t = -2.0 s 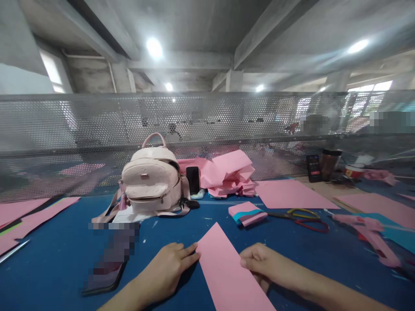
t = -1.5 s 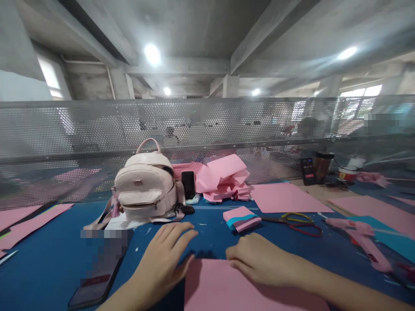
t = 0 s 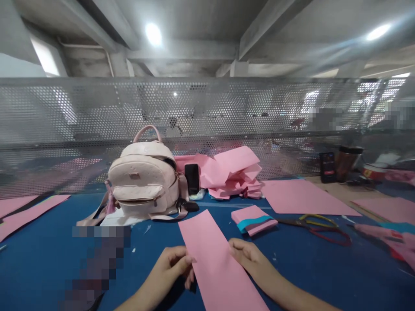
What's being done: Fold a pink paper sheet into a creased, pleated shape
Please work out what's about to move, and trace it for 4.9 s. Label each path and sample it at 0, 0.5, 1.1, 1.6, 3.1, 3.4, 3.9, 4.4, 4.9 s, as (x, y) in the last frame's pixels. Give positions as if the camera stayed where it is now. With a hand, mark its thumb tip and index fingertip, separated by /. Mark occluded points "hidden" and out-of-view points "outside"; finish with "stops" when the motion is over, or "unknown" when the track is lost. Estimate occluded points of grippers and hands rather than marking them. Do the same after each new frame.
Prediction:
pink paper sheet: (219, 270) (218, 270) (214, 273) (209, 265) (192, 253) (190, 252) (189, 251) (189, 251) (199, 260)
left hand: (196, 255)/(196, 275) (199, 253)/(199, 275) (186, 244)/(182, 265) (182, 241)/(180, 263) (177, 233)/(176, 251) (174, 232)/(175, 248) (174, 231)/(175, 247) (174, 232)/(174, 249) (182, 240)/(184, 261)
right hand: (228, 246)/(232, 260) (228, 254)/(223, 265) (229, 260)/(246, 280) (228, 268)/(247, 282) (228, 270)/(246, 308) (229, 269)/outside (231, 266)/(248, 309) (233, 268)/outside (231, 278)/outside

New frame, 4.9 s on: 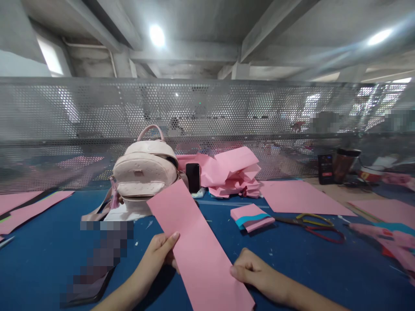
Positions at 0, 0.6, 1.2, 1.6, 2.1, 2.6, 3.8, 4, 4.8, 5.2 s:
pink paper sheet: (199, 250) (201, 255) (200, 254) (202, 255) (202, 256) (207, 264) (211, 276) (211, 273) (213, 282) (213, 276)
left hand: (183, 232)/(184, 252) (188, 240)/(181, 267) (187, 238)/(186, 264) (190, 242)/(190, 271) (191, 246)/(193, 278) (197, 256)/(195, 293) (203, 271)/(188, 301) (203, 271)/(188, 304) (203, 282)/(182, 300) (204, 282)/(181, 301)
right hand: (229, 265)/(248, 300) (228, 263)/(240, 292) (220, 263)/(223, 266) (221, 261)/(226, 262) (224, 261)/(232, 265) (221, 267)/(231, 262) (226, 261)/(231, 260) (225, 257)/(229, 258) (229, 254)/(235, 260) (230, 245)/(234, 251)

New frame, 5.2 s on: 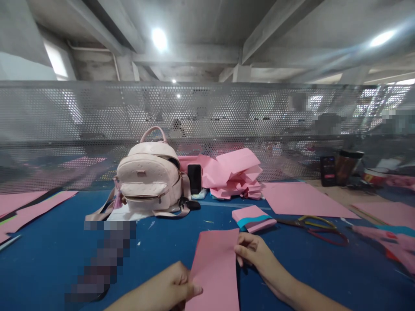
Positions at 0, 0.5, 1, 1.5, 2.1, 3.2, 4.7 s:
pink paper sheet: (215, 276) (215, 276) (215, 276) (215, 274) (212, 277) (213, 271) (212, 267)
left hand: (206, 282)/(184, 301) (206, 282)/(183, 303) (207, 283)/(180, 304) (208, 283)/(183, 305) (207, 281)/outside (207, 277)/(196, 307) (198, 281)/(213, 253)
right hand: (232, 246)/(236, 253) (233, 243)/(236, 248) (231, 245)/(238, 250) (232, 244)/(235, 247) (231, 233)/(236, 237) (231, 251)/(231, 267) (226, 260)/(234, 277)

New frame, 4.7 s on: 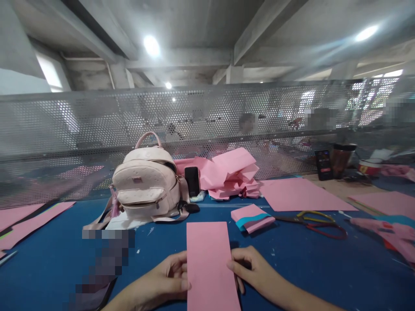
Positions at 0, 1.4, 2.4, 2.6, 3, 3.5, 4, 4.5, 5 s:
pink paper sheet: (211, 270) (212, 272) (212, 292) (213, 290) (216, 294) outside (213, 304) outside (238, 310)
left hand: (195, 287)/(211, 256) (191, 267)/(207, 244) outside/(237, 299) outside/(237, 287) (199, 310)/(220, 254) (194, 262)/(191, 273) (180, 237)/(172, 246) (181, 265)/(198, 237) outside/(235, 307)
right hand: (224, 263)/(234, 279) (222, 268)/(237, 284) (229, 276)/(211, 255) (230, 269)/(215, 287) (225, 266)/outside outside (262, 294)/(223, 249) (247, 287)/(227, 273) (251, 262)/(236, 253)

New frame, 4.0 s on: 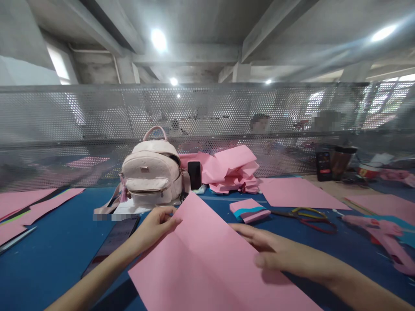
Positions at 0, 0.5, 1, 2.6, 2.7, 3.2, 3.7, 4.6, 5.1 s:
pink paper sheet: (211, 268) (227, 280) (231, 281) (215, 262) (215, 265) (217, 276) (216, 277) (225, 296) (228, 289)
left hand: (184, 217)/(176, 226) (184, 241)/(199, 219) outside/(229, 277) (201, 264)/(209, 251) (198, 263)/(209, 252) (186, 269)/(208, 258) (191, 266)/(207, 251) (190, 261)/(201, 259) (190, 280)/(210, 260)
right hand: (251, 256)/(221, 228) (240, 260)/(223, 250) (245, 244)/(232, 237) unknown

